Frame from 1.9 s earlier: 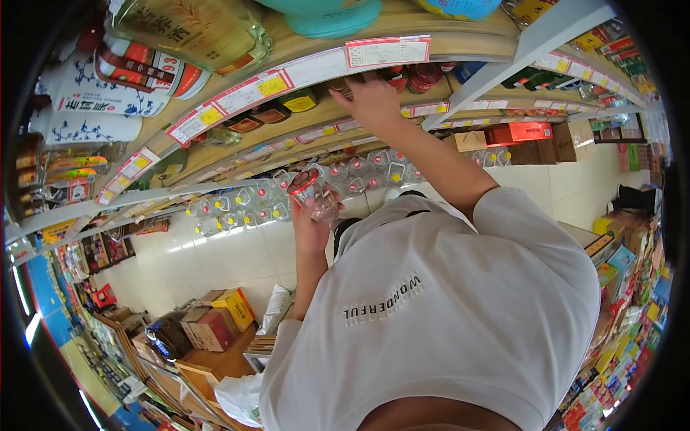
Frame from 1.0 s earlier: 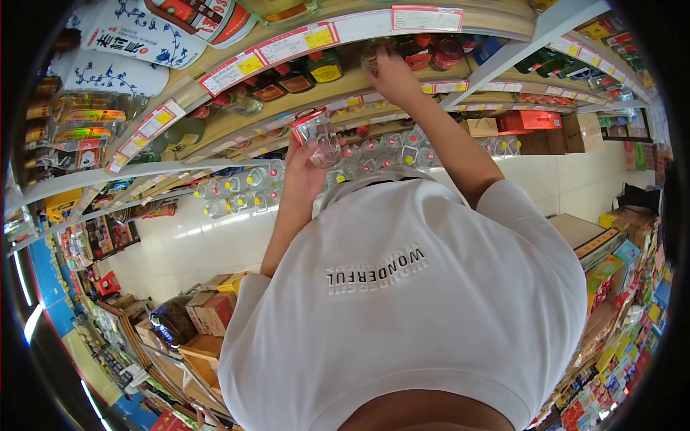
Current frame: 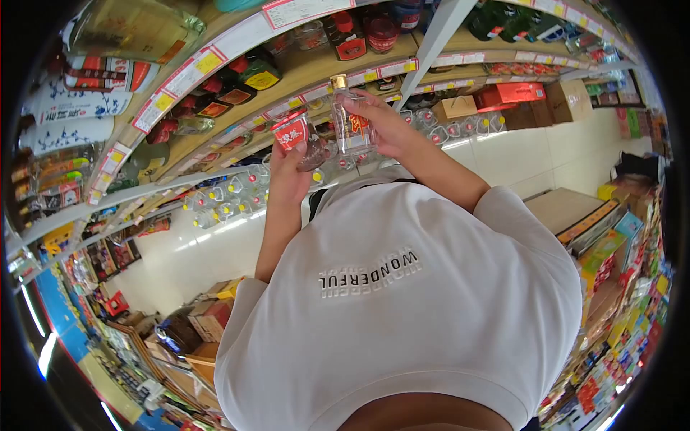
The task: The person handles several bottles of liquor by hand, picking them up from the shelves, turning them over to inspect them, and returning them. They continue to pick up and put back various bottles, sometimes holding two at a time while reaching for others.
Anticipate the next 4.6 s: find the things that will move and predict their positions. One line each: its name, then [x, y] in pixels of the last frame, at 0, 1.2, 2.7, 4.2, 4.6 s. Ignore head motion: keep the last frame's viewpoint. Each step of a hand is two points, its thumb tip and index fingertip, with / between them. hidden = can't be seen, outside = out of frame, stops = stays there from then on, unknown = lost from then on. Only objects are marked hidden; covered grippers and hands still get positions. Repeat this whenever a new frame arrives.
clear glass liquor jar with red lid: [301, 140] [303, 57] [313, 50] stops
clear flat liquor bottle with gold cap: [351, 121] [388, 127] [433, 133] [326, 168] [326, 168]
left hand: [299, 143]/[296, 121] [327, 68]/[298, 47] [369, 106]/[359, 92] [297, 166]/[336, 149] [296, 165]/[336, 149]
right hand: [345, 101]/[335, 95] [391, 108]/[384, 104] [434, 118]/[427, 114] [338, 34]/[352, 21] [345, 54]/[358, 42]

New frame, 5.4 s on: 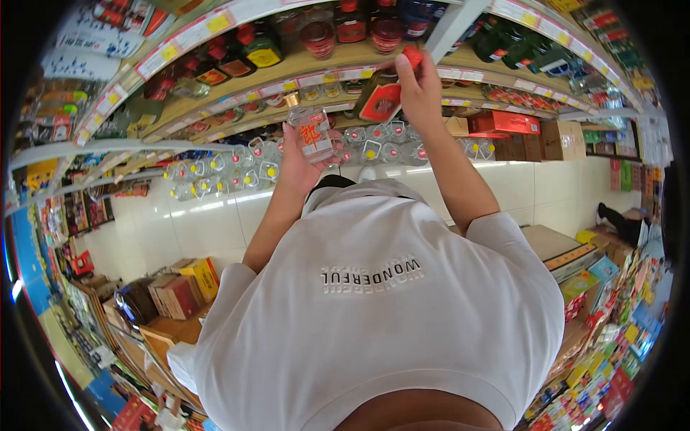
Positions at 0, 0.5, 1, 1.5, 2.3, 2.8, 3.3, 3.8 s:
clear flat liquor bottle with gold cap: [312, 133] [343, 99] [354, 88] [359, 90] [355, 41] stops
dark flat liquor bottle with red cap and red label: [384, 95] [405, 145] [394, 149] [394, 144] [408, 136] [410, 143] [406, 143] [401, 147]
left hand: [283, 124]/[322, 119] [340, 89]/[353, 86] [361, 83]/[353, 69] [350, 65]/[342, 59] [362, 26]/[349, 14] [358, 28]/[349, 14] [354, 32]/[349, 15] [347, 31]/[348, 15]
right hand: [395, 59]/[396, 60] [403, 100]/[394, 100] [386, 105]/[371, 103] [388, 102]/[374, 100] [415, 96]/[405, 87] [416, 104]/[407, 104] [411, 103]/[403, 102] [401, 108]/[395, 106]

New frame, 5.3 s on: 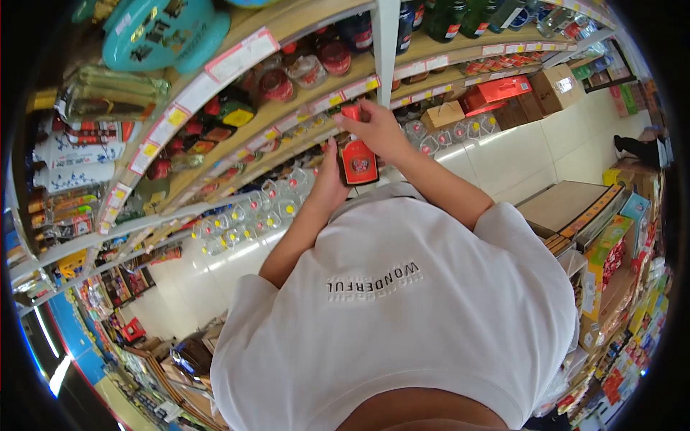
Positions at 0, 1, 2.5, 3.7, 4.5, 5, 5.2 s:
dark flat liquor bottle with red cap and red label: [358, 158] [257, 207] [192, 237] [194, 240] [180, 235] [181, 233] [179, 229]
left hand: [328, 138]/[363, 139] [240, 198]/[261, 187] [176, 226]/[190, 220] [193, 244]/[198, 225] [194, 239]/[175, 227] [196, 237]/[182, 228] [190, 232]/[178, 223]
right hand: [338, 119]/[347, 121] [229, 178]/[235, 184] [179, 222]/[184, 215] [185, 224]/[188, 222] [170, 233]/[174, 220] [178, 239]/[177, 221] [195, 234]/[196, 215]

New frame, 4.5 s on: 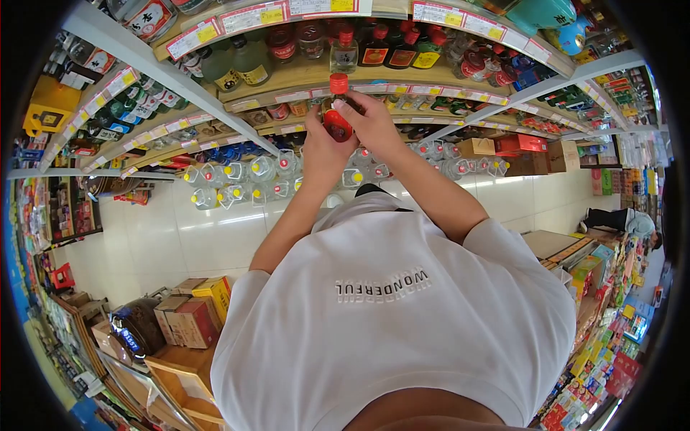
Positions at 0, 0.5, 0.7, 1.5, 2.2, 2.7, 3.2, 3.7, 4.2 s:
dark flat liquor bottle with red cap and red label: [337, 119] [338, 119] [327, 114] [286, 70] [286, 61] stops
left hand: [359, 135]/[316, 109] [357, 134]/[325, 116] [353, 124]/[321, 108] [315, 70]/[276, 65] [309, 63]/[268, 62] [305, 62]/[265, 61] [307, 61]/[264, 59] [307, 60]/[265, 60] [306, 71]/[270, 63]
right hand: [336, 107]/[336, 97] [339, 121]/[341, 101] [359, 129]/[362, 111] [378, 179]/[376, 173] [388, 175]/[384, 172] [383, 173]/[380, 172] [383, 172]/[379, 172] [388, 173]/[384, 173] [384, 176]/[379, 177]

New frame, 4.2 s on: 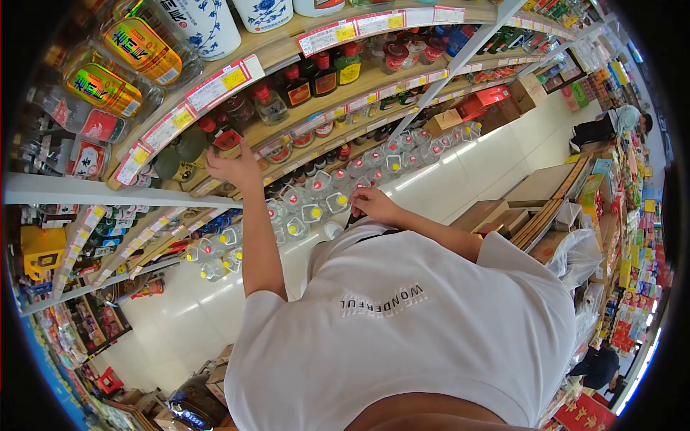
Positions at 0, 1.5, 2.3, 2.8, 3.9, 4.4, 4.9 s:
clear glass liquor jar with red lid: [395, 56] [395, 56] [395, 56] [395, 56] [392, 57] [412, 113] [406, 128]
clear flat liquor bottle with gold cap: [414, 52] [414, 52] [423, 48] [421, 46] [426, 56] [405, 52] [390, 56]
left hand: [244, 139]/[209, 147] [293, 284]/[291, 287] [315, 261]/[315, 263] [341, 209]/[336, 209] [405, 63]/[383, 51] [419, 107]/[399, 101] [415, 125]/[392, 119]
right hand: [354, 203]/[351, 205] [398, 113]/[410, 100] [420, 48]/[430, 40] [419, 48]/[426, 39] [425, 60]/[429, 48] [404, 48]/[407, 38] [386, 50]/[392, 44]

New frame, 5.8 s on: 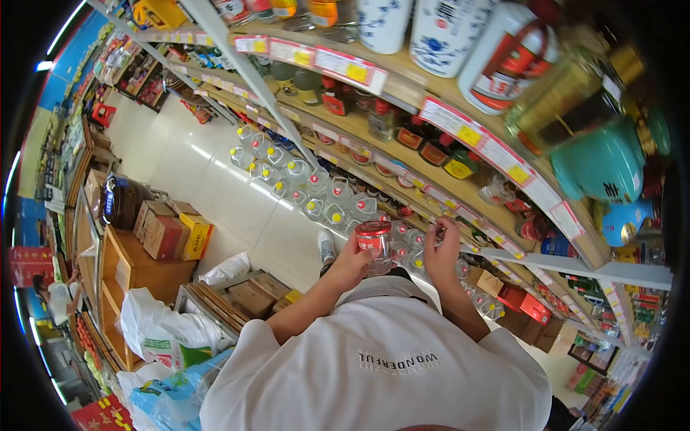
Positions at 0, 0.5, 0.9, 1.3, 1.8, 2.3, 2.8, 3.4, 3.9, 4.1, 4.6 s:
clear glass liquor jar with red lid: [374, 246] [278, 209] [235, 198] [230, 181] [253, 148] [320, 102] [327, 105] stops
dark flat liquor bottle with red cap and red label: [334, 100] [334, 100] [335, 98] [339, 99] [330, 133] [364, 203] [439, 230] [501, 222] [512, 215] stops
left hand: [378, 248]/[379, 226] [274, 208]/[288, 192] [230, 196]/[241, 182] [225, 178]/[235, 163] [252, 144]/[256, 135] [332, 114]/[318, 94] [339, 112]/[323, 94] [327, 134]/[303, 114] [319, 182]/[303, 172] [320, 201]/[304, 192] [335, 206]/[322, 196]
right hand: [429, 227]/[438, 217] [325, 140]/[338, 122] [314, 93]/[337, 84] [318, 86]/[342, 78] [308, 123]/[324, 121] [359, 192]/[370, 195] [429, 210]/[441, 217] [513, 223]/[521, 229] [525, 217]/[533, 215] [523, 213]/[536, 209] [522, 212]/[534, 208]

